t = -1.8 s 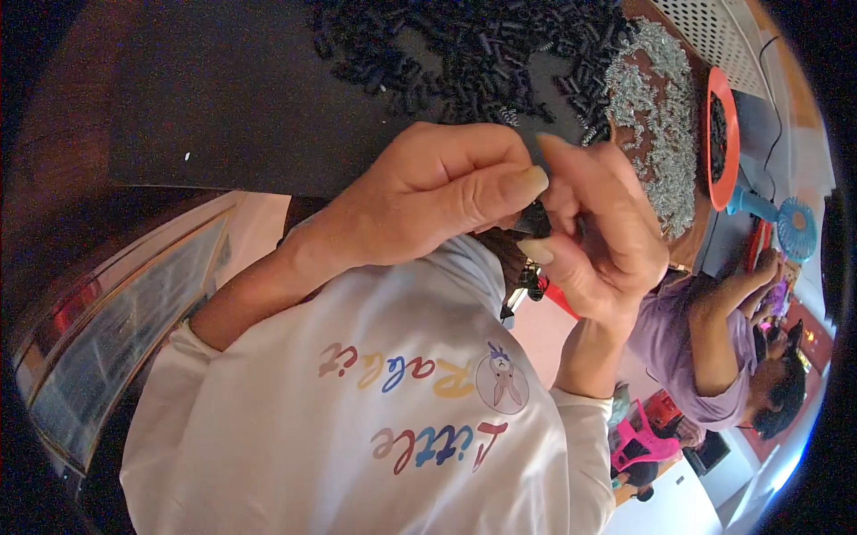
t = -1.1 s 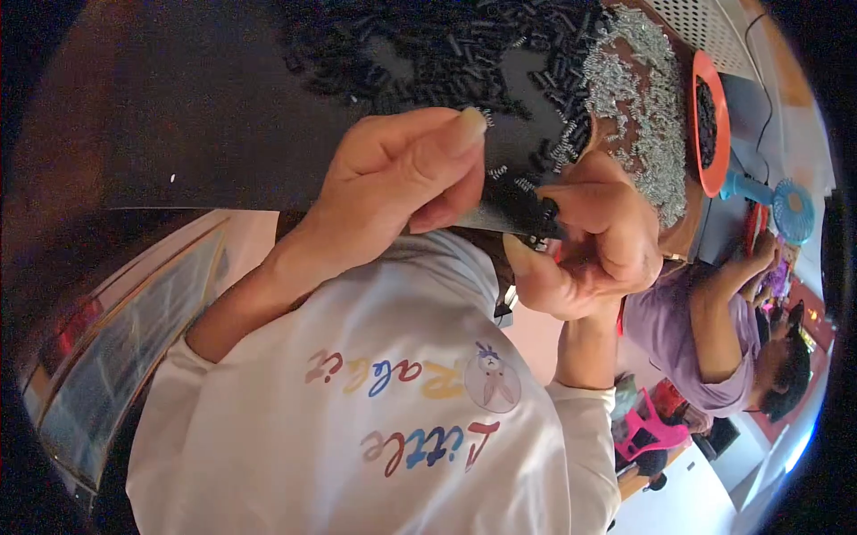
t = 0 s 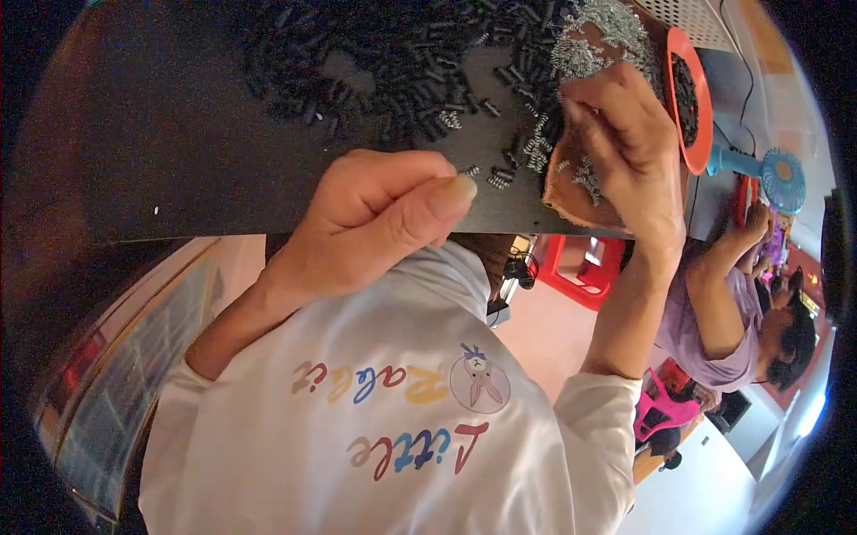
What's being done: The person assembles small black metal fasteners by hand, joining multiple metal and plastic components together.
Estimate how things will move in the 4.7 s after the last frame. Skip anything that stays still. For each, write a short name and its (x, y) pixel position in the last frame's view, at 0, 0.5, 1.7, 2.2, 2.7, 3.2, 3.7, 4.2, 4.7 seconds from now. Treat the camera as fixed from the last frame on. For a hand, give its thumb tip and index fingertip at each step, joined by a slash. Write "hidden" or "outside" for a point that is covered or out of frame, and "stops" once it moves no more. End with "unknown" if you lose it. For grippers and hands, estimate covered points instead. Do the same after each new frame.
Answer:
black fastener barrel: hidden hidden hidden hidden hidden hidden (507, 45) (530, 104) (518, 214)
left hand: (458, 197)/(431, 238) (469, 201)/(426, 238) (477, 193)/(439, 231) (467, 208)/(431, 236) (471, 229)/(410, 242) (475, 240)/(419, 254) (474, 237)/(421, 250) (465, 242)/(434, 251) (473, 208)/(467, 231)
right hand: (586, 116)/(584, 97) (569, 96)/(557, 72) (577, 108)/(579, 96) (546, 83)/(542, 69) (540, 64)/(532, 45) (580, 101)/(574, 78) (528, 58)/(519, 38) (531, 124)/(543, 100) (506, 235)/(519, 207)

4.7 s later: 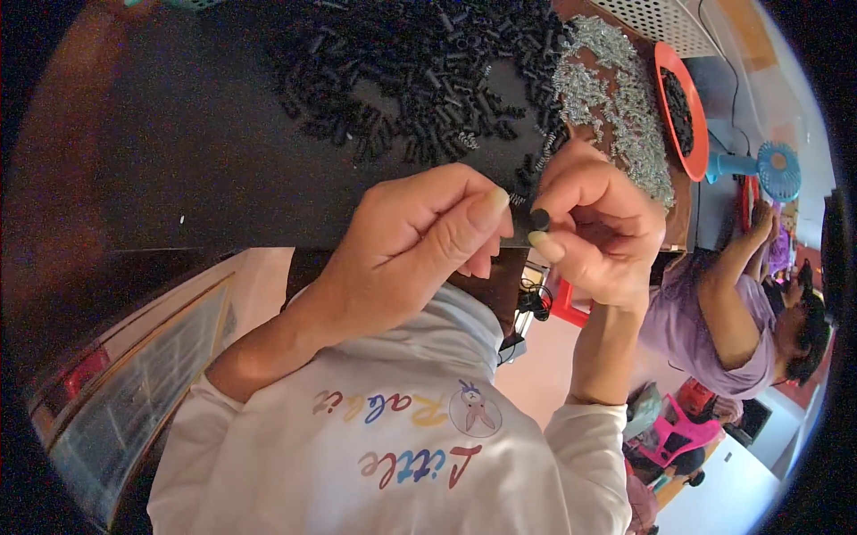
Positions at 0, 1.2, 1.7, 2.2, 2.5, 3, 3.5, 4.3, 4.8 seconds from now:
black fastener barrel: (540, 219) (497, 233) (488, 188) (481, 158) (484, 155) (482, 175) (469, 178) (486, 179) (484, 188)
black fastener plunger: hidden hidden hidden hidden hidden hidden (527, 105) (517, 193) (515, 190)
left hand: (499, 211)/(492, 239) (478, 215)/(480, 238) (465, 173)/(479, 201) (448, 133)/(481, 156) (452, 123)/(480, 164) (451, 140)/(467, 182) (432, 146)/(454, 185) (460, 151)/(478, 181) (467, 150)/(483, 187)
right hand: (529, 241)/(540, 211) (575, 153)/(575, 137) (554, 142)/(558, 130) (514, 165)/(518, 148) (507, 178)/(511, 134) (582, 125)/(579, 102) (542, 126)/(544, 100) (525, 202)/(541, 192) (525, 201)/(535, 186)

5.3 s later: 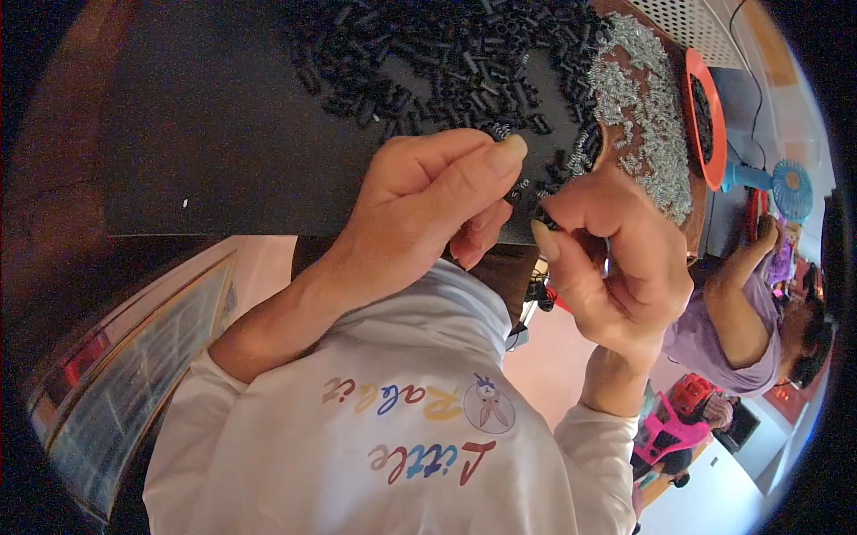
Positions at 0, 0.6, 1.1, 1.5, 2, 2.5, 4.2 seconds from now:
black fastener barrel: (512, 198) (515, 213) (518, 226) (518, 225) (520, 236) (529, 260) hidden
black fastener plunger: (545, 219) (531, 226) (533, 234) (528, 235) (525, 249) (533, 237) hidden
left hand: (502, 148)/(510, 201) (514, 160)/(505, 220) (525, 176)/(505, 231) (517, 167)/(513, 213) (525, 180)/(512, 228) (470, 141)/(461, 235) (457, 234)/(462, 267)
right hand: (547, 230)/(567, 221) (542, 236)/(559, 229) (541, 238)/(557, 236) (528, 239)/(551, 226) (505, 257)/(537, 202) (502, 263)/(536, 232) (712, 111)/(713, 94)

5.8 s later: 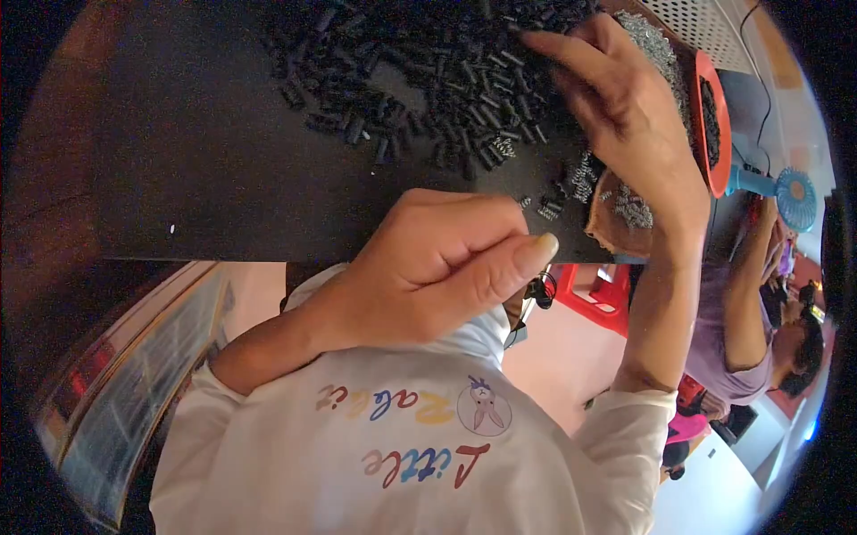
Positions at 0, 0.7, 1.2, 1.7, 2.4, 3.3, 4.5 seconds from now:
black fastener barrel: hidden hidden (541, 53) (585, 172) (533, 205) (543, 252) (542, 195)
left hand: (533, 250)/(495, 277) (563, 231)/(517, 253) (545, 222)/(512, 252) (539, 171)/(530, 198) (511, 175)/(507, 221) (530, 238)/(512, 258) (518, 173)/(521, 210)
right hand: (569, 80)/(538, 39) (574, 47)/(568, 29) (559, 73)/(563, 55) (589, 185)/(605, 167) (531, 222)/(557, 198) (615, 107)/(609, 87) (607, 104)/(606, 95)

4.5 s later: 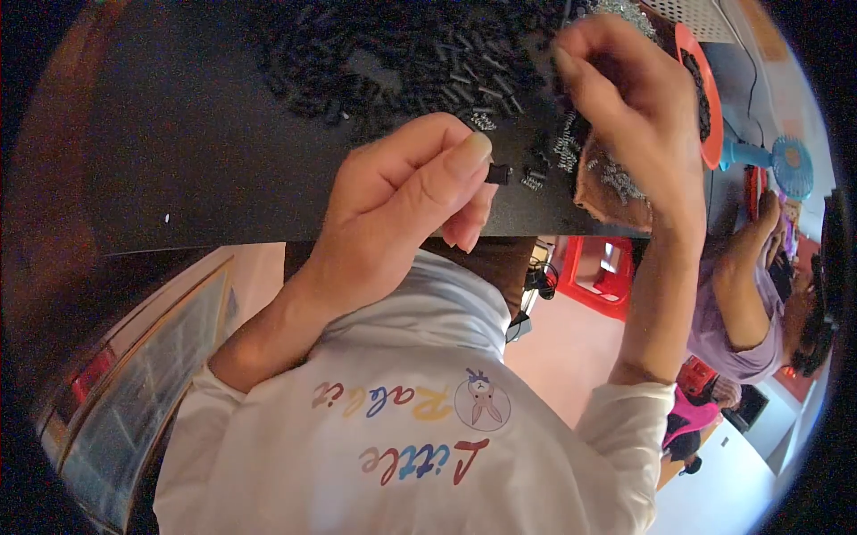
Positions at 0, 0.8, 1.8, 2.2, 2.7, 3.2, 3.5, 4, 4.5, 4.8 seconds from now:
black fastener barrel: (498, 174) (496, 154) (503, 199) (488, 211) (505, 173) (511, 174) (524, 181) (543, 198) stops
black fastener plunger: hidden hidden hidden (535, 92) (553, 109) (556, 183) (561, 198) stops
left hand: (467, 153)/(481, 192) (469, 120)/(489, 176) (477, 177)/(491, 205) (459, 184)/(474, 214) (478, 143)/(490, 178) (491, 147)/(498, 178) (504, 156)/(508, 185) (530, 178)/(527, 197) (536, 183)/(534, 193) (538, 181)/(533, 191)
right hand: (569, 74)/(569, 65) (524, 172)/(532, 162) (598, 147)/(597, 123) (557, 108)/(564, 98) (564, 129)/(569, 113) (554, 195)/(570, 179) (551, 213)/(573, 193) (571, 213)/(565, 207) (563, 217)/(576, 211) (565, 214)/(581, 209)

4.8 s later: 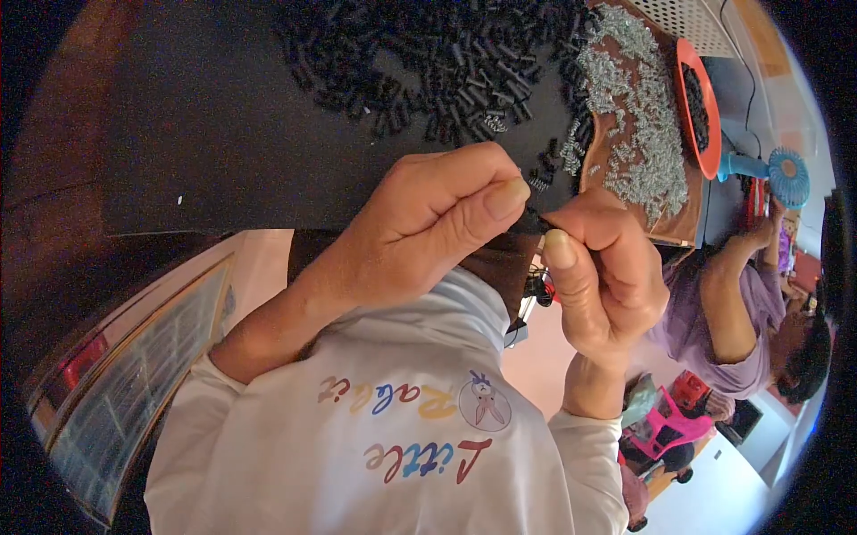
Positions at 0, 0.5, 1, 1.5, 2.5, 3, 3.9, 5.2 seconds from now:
black fastener barrel: (524, 221) (527, 224) (521, 248) (525, 249) hidden hidden hidden hidden
black fastener plunger: (540, 223) (538, 224) (521, 230) (529, 224) hidden hidden hidden hidden
left hand: (510, 202)/(510, 211) (516, 206)/(503, 219) (511, 205)/(506, 230) (504, 170)/(473, 217) (469, 200)/(459, 247) (482, 230)/(466, 265) (505, 240)/(482, 256) (488, 254)/(466, 296)
right hand: (542, 236)/(559, 230) (539, 234)/(552, 230) (501, 279)/(531, 181) (478, 258)/(535, 215) (702, 126)/(704, 127) (636, 89)/(629, 69) (550, 60)/(543, 37) (505, 299)/(521, 269)

